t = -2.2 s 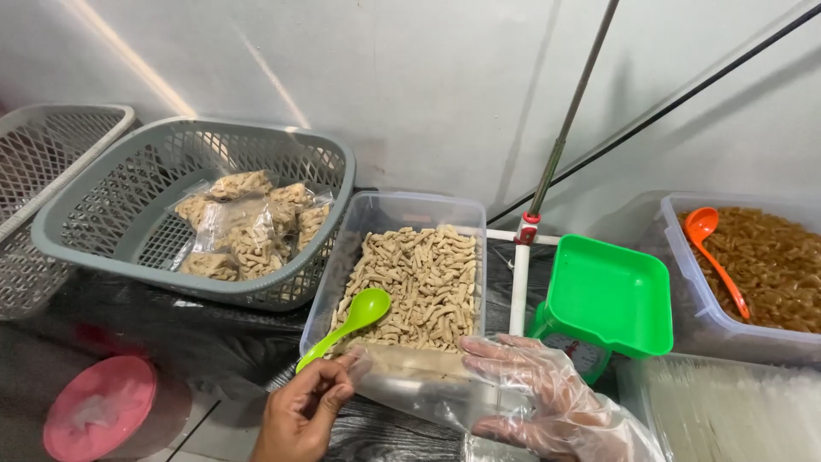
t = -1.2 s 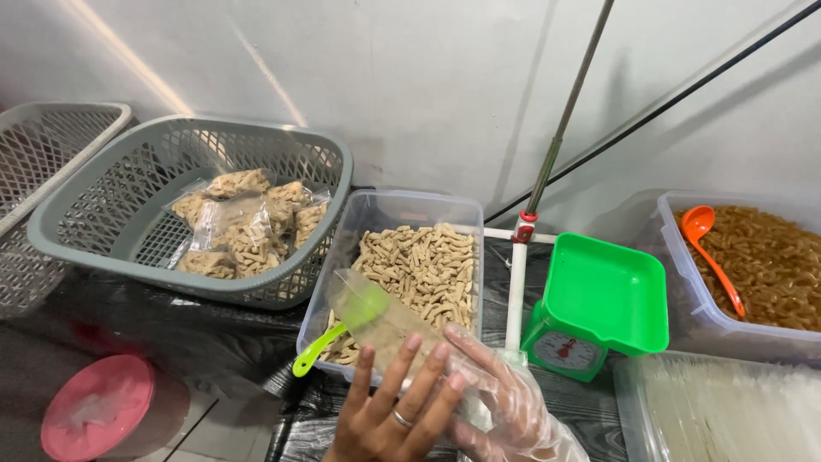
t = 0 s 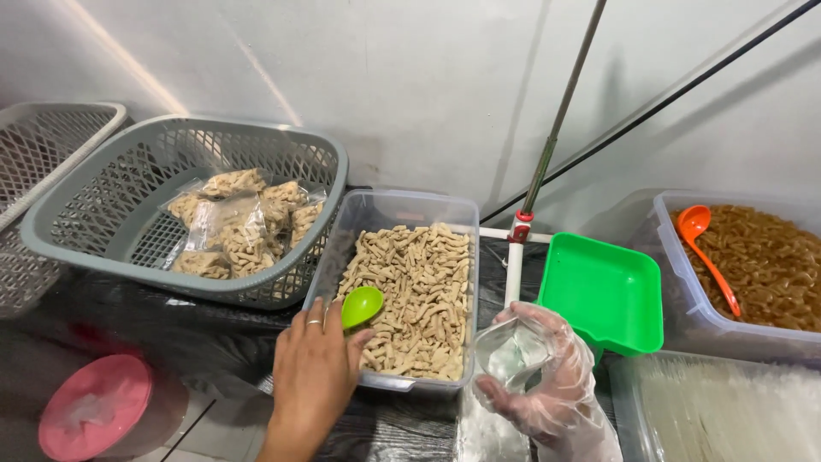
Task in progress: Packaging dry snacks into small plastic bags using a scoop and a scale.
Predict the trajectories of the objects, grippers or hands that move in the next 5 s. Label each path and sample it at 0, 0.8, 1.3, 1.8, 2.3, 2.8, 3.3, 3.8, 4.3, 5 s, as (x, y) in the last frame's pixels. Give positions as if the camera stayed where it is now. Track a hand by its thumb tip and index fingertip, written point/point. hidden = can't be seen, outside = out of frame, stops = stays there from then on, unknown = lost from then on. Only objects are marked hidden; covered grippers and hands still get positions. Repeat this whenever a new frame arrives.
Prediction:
lime green plastic scoop: (349, 316) (347, 312) (371, 294) (388, 328) (386, 332) (389, 321) (391, 313) (390, 315) (386, 310) (386, 307)
small clear plastic snack bag: (512, 358) (508, 357) (507, 357) (508, 356) (508, 351) (508, 349) (488, 345) (487, 346) (489, 346) (515, 329)
left hand: (375, 335)/(339, 305) (317, 337)/(323, 331) (353, 322)/(356, 331) (373, 333)/(366, 355) (376, 336)/(368, 355) (377, 311)/(378, 306) (392, 302)/(378, 336) (390, 304)/(373, 347) (378, 301)/(373, 337) (368, 287)/(383, 298)
right hand: (480, 376)/(515, 309) (476, 377)/(510, 311) (475, 375)/(509, 310) (477, 376)/(510, 310) (478, 365)/(512, 305) (483, 369)/(513, 304) (462, 365)/(497, 300) (463, 368)/(497, 303) (466, 371)/(499, 304) (489, 348)/(524, 290)

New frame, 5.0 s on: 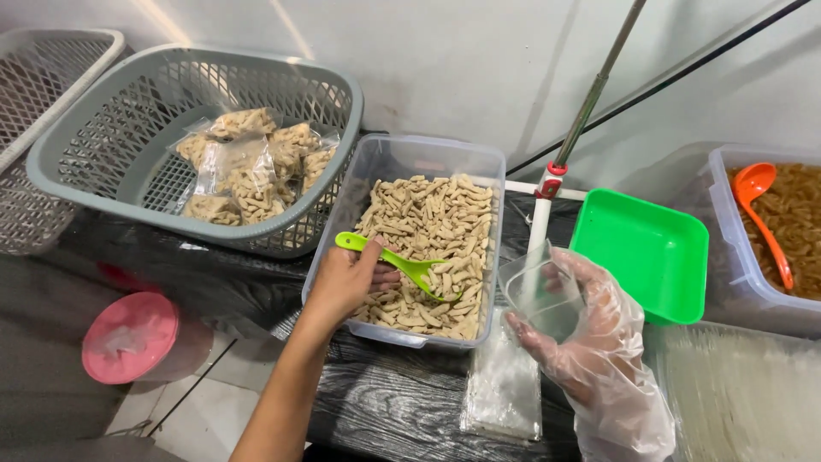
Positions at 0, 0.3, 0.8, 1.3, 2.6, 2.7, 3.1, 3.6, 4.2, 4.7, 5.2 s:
lime green plastic scoop: (400, 263) (382, 246) (357, 220) (359, 213) (388, 234) (394, 240) (408, 256) (402, 268) (403, 275) (407, 274) (409, 270)
small clear plastic snack bag: (541, 294) (510, 294) (472, 268) (448, 245) (513, 258) (513, 271) (508, 277) stops
left hand: (382, 241)/(397, 253) (353, 224)/(371, 238) (313, 193)/(344, 204) (343, 207)/(359, 201) (382, 241)/(388, 228) (395, 249)/(399, 239) (409, 265)/(412, 264) (401, 259)/(393, 291) (401, 254)/(384, 290) (402, 256)/(394, 289) (395, 247)/(410, 259)
right hand: (511, 312)/(556, 252) (491, 319)/(523, 263) (466, 290)/(503, 241) (429, 253)/(470, 202) (475, 277)/(531, 215) (477, 289)/(527, 227) (476, 294)/(515, 232) (478, 298)/(519, 231) (481, 299)/(520, 232) (481, 301)/(520, 234) (475, 297)/(523, 227)

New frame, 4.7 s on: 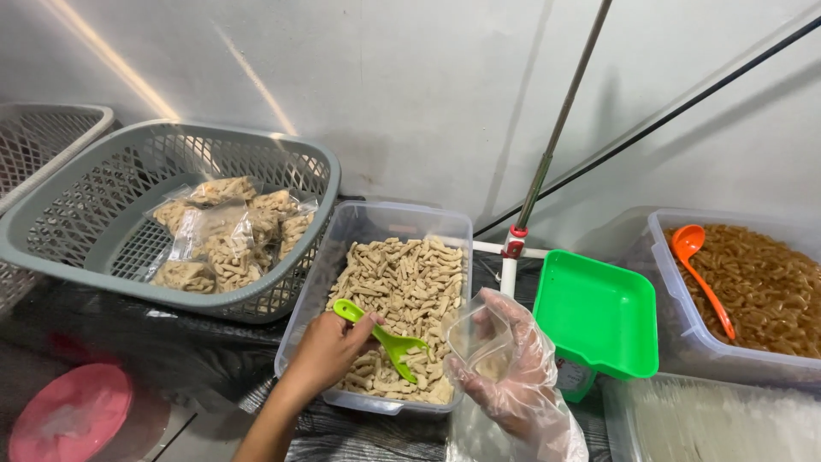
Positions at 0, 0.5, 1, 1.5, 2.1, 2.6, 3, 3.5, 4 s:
lime green plastic scoop: (382, 338) (384, 334) (385, 333) (386, 331) (347, 285) (367, 294) (400, 322) (356, 278) (376, 310)
small clear plastic snack bag: (480, 341) (476, 340) (480, 340) (485, 338) (466, 341) (465, 339) (466, 333) (487, 324) (507, 354)
left hand: (377, 320)/(369, 353) (370, 311)/(385, 322) (365, 309)/(379, 315) (361, 306)/(373, 313) (311, 267)/(332, 272) (339, 282)/(358, 278) (386, 340)/(403, 317) (340, 309)/(350, 285) (378, 313)/(377, 324)
right hand: (453, 364)/(486, 297) (447, 360)/(488, 290) (448, 360)/(491, 293) (456, 357)/(494, 292) (442, 351)/(467, 310) (445, 360)/(480, 305) (450, 349)/(487, 296) (459, 337)/(503, 284) (475, 379)/(529, 305)

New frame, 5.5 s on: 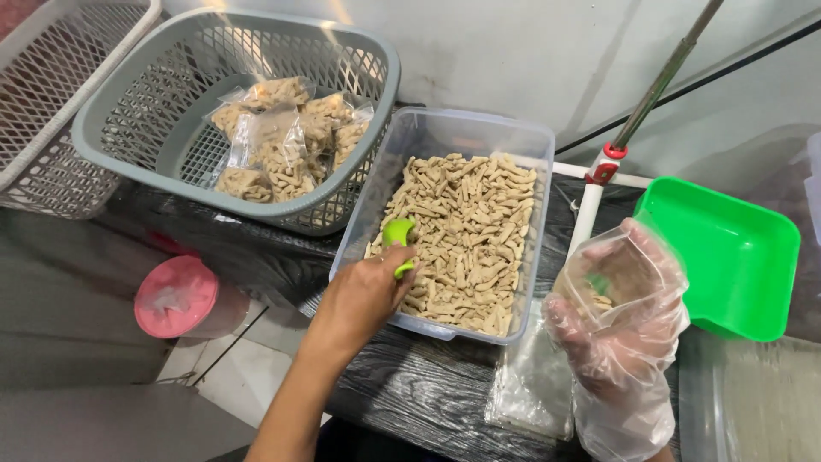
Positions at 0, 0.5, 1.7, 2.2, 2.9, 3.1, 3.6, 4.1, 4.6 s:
lime green plastic scoop: (400, 244) (395, 265) (411, 241) (403, 214) (410, 217) (422, 213) (407, 209) (352, 172) (395, 223)
small clear plastic snack bag: (608, 282) (609, 282) (563, 276) (526, 272) (513, 261) (501, 248) (496, 226) (518, 206) (540, 231)
left hand: (414, 272)/(411, 258) (406, 274)/(402, 271) (401, 215)/(411, 229) (365, 182)/(386, 197) (396, 200)/(419, 206) (406, 220)/(430, 211) (397, 237)/(413, 213) (327, 206)/(344, 176) (390, 226)/(397, 218)
right hand: (554, 305)/(633, 227) (554, 303)/(633, 227) (523, 296)/(581, 220) (514, 297)/(553, 236) (503, 293)/(531, 225) (493, 272)/(528, 203) (474, 242)/(523, 176) (491, 223)/(570, 161) (507, 228)/(585, 158)

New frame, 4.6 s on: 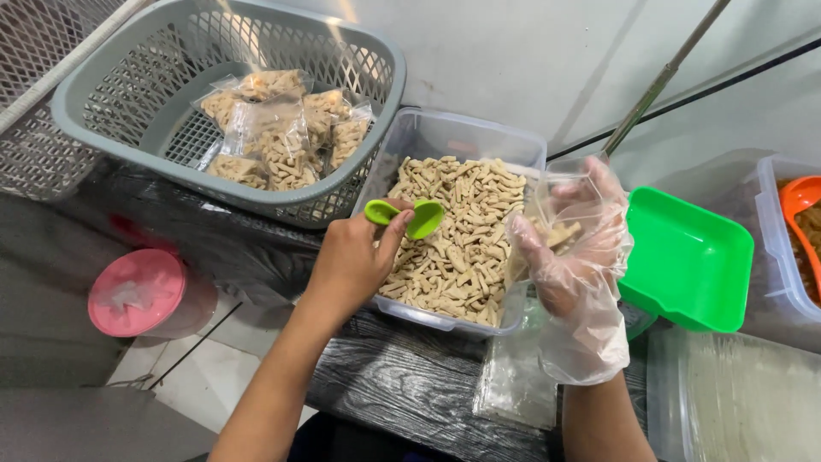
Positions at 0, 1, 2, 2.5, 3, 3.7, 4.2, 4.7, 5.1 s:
lime green plastic scoop: (407, 217) (428, 240) (398, 193) (416, 203) (424, 211) (437, 229) (430, 241) (421, 233) (425, 234)
small clear plastic snack bag: (549, 227) (561, 251) (521, 265) (496, 240) (548, 220) (566, 234) (560, 241) (569, 247) (568, 249)
left hand: (404, 219)/(407, 213) (426, 223)/(423, 254) (361, 164)/(380, 175) (404, 190)/(421, 192) (406, 287)/(421, 239) (442, 236)/(442, 240) (430, 220)/(418, 256) (409, 205)/(421, 217) (414, 206)/(428, 218)
right hand: (518, 223)/(592, 163) (522, 256)/(582, 195) (507, 284)/(547, 237) (475, 247)/(518, 197) (509, 219)/(573, 167) (526, 242)/(576, 188) (521, 251)/(567, 196) (528, 257)/(574, 202) (528, 257)/(575, 207)

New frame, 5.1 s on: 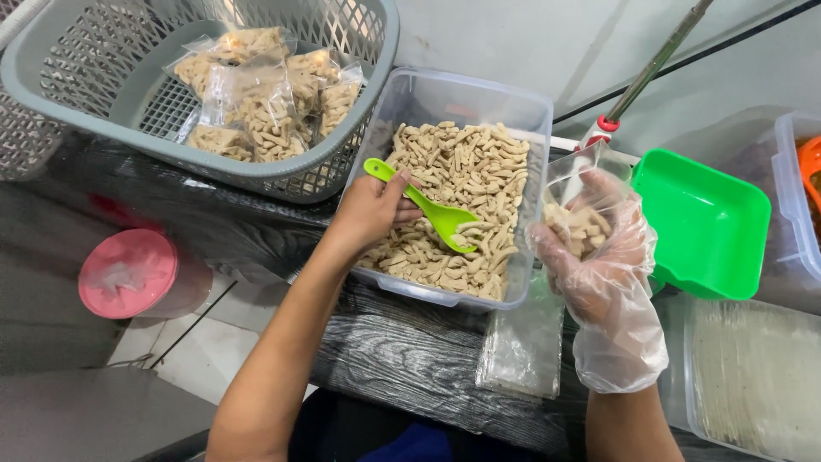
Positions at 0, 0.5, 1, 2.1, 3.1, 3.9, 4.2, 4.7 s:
lime green plastic scoop: (425, 205) (405, 176) (411, 168) (415, 208) (421, 211) (429, 220) (429, 219) (447, 241)
small clear plastic snack bag: (580, 218) (561, 236) (516, 229) (574, 206) (789, 202) (752, 199) (768, 197) (740, 198)
left hand: (412, 176)/(427, 189) (374, 143)/(393, 159) (392, 143)/(417, 152) (416, 201)/(412, 205) (420, 208)/(396, 228) (428, 221)/(414, 220) (427, 222)/(421, 214) (456, 277)/(453, 267)
right hand: (537, 228)/(588, 172) (530, 249)/(574, 194) (499, 251)/(537, 188) (532, 211)/(580, 156) (763, 182)/outside (722, 185)/(817, 144) (748, 198)/outside (702, 194)/outside

